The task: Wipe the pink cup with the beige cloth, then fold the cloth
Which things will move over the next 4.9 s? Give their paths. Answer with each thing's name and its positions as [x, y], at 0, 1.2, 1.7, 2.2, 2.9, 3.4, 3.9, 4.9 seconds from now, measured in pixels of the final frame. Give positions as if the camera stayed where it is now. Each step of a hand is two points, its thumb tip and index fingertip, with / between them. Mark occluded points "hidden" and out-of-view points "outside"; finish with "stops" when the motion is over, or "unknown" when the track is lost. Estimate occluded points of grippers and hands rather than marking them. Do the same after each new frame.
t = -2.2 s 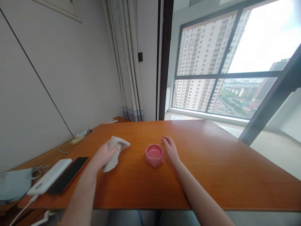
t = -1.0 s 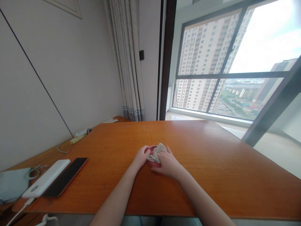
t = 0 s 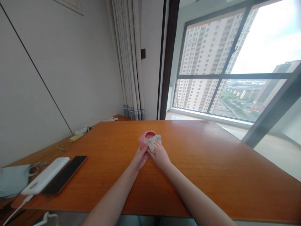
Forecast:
left hand: [148, 144]/[150, 141] [140, 140]/[141, 136] [147, 143]/[144, 139] [147, 143]/[145, 137] [147, 143]/[146, 139] [144, 142]/[144, 140] unknown

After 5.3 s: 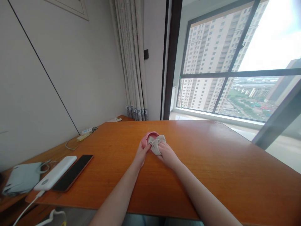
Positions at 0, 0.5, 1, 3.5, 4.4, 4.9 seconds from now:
beige cloth: [157, 144] [159, 145] [158, 145] [154, 146] [161, 138] [161, 139]
right hand: [155, 153]/[151, 149] [155, 152]/[153, 147] [155, 154]/[151, 147] [152, 155]/[148, 149] [160, 146]/[157, 137] [160, 144]/[161, 137]

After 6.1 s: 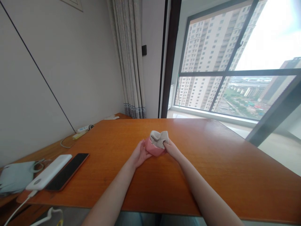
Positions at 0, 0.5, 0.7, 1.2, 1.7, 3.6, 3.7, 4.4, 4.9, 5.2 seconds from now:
pink cup: [154, 148] [149, 150] [147, 145] [152, 152] [152, 157] [146, 141] [148, 141] [155, 149] [156, 146] [155, 155]
beige cloth: [159, 139] [153, 140] [153, 138] [156, 141] [155, 145] [158, 140] [159, 139] [159, 134] [164, 134] [154, 139]
left hand: [145, 140]/[152, 139] [145, 140]/[149, 138] [144, 139]/[143, 135] [146, 141]/[151, 141] [148, 144]/[153, 147] [142, 138]/[140, 135] [145, 140]/[140, 136] [147, 141]/[152, 142] [149, 141]/[154, 141] [149, 143]/[155, 145]
right hand: [161, 141]/[158, 138] [157, 143]/[153, 138] [154, 145]/[153, 137] [160, 142]/[155, 140] [158, 146]/[153, 143] [156, 142]/[156, 137] [157, 142]/[157, 136] [162, 137]/[158, 136] [163, 138]/[161, 133] [159, 140]/[156, 140]

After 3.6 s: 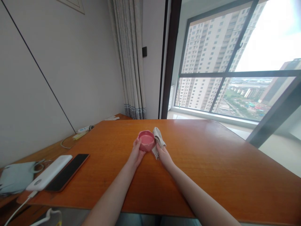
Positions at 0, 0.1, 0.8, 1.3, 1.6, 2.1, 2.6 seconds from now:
pink cup: [146, 141] [148, 142] [155, 150] [156, 146] [155, 156] [148, 143] [155, 146]
beige cloth: [159, 141] [159, 140] [160, 134] [164, 134] [154, 140] [161, 134] [167, 138]
left hand: [142, 139]/[141, 136] [145, 141]/[141, 137] [148, 142]/[152, 142] [149, 142]/[154, 141] [149, 144]/[155, 146] [143, 139]/[145, 137] [148, 141]/[151, 139]
right hand: [157, 142]/[156, 137] [158, 142]/[157, 137] [163, 137]/[158, 137] [163, 139]/[161, 134] [160, 141]/[156, 140] [159, 141]/[158, 134] [161, 142]/[162, 134]

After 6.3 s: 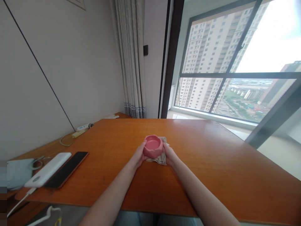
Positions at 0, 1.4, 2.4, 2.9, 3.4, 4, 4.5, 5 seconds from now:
pink cup: [153, 147] [157, 150] [153, 146] [152, 144] [157, 151] [157, 147] [152, 142] [148, 139]
beige cloth: hidden [163, 160] [164, 148] [160, 154] [165, 149] [167, 143] [162, 150] [160, 154]
left hand: [147, 141]/[152, 142] [148, 143]/[155, 148] unknown

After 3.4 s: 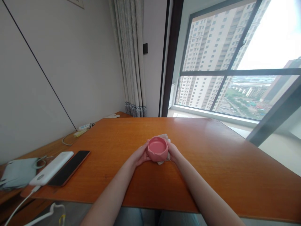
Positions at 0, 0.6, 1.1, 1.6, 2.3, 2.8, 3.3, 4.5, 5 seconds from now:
pink cup: [158, 149] [158, 145] [153, 140] [149, 137] [185, 135] [197, 139] hidden [199, 140] [199, 140]
beige cloth: [166, 148] [168, 141] [163, 148] [161, 152] [159, 159] [159, 159] [160, 159] [152, 151] [158, 150]
left hand: [149, 141]/[156, 143] [154, 146]/[153, 139] [147, 139]/[150, 138] [143, 136]/[148, 136] [154, 143]/[153, 142] [152, 146]/[152, 145] [151, 153]/[150, 150] [143, 140]/[143, 139] [139, 145]/[136, 141]

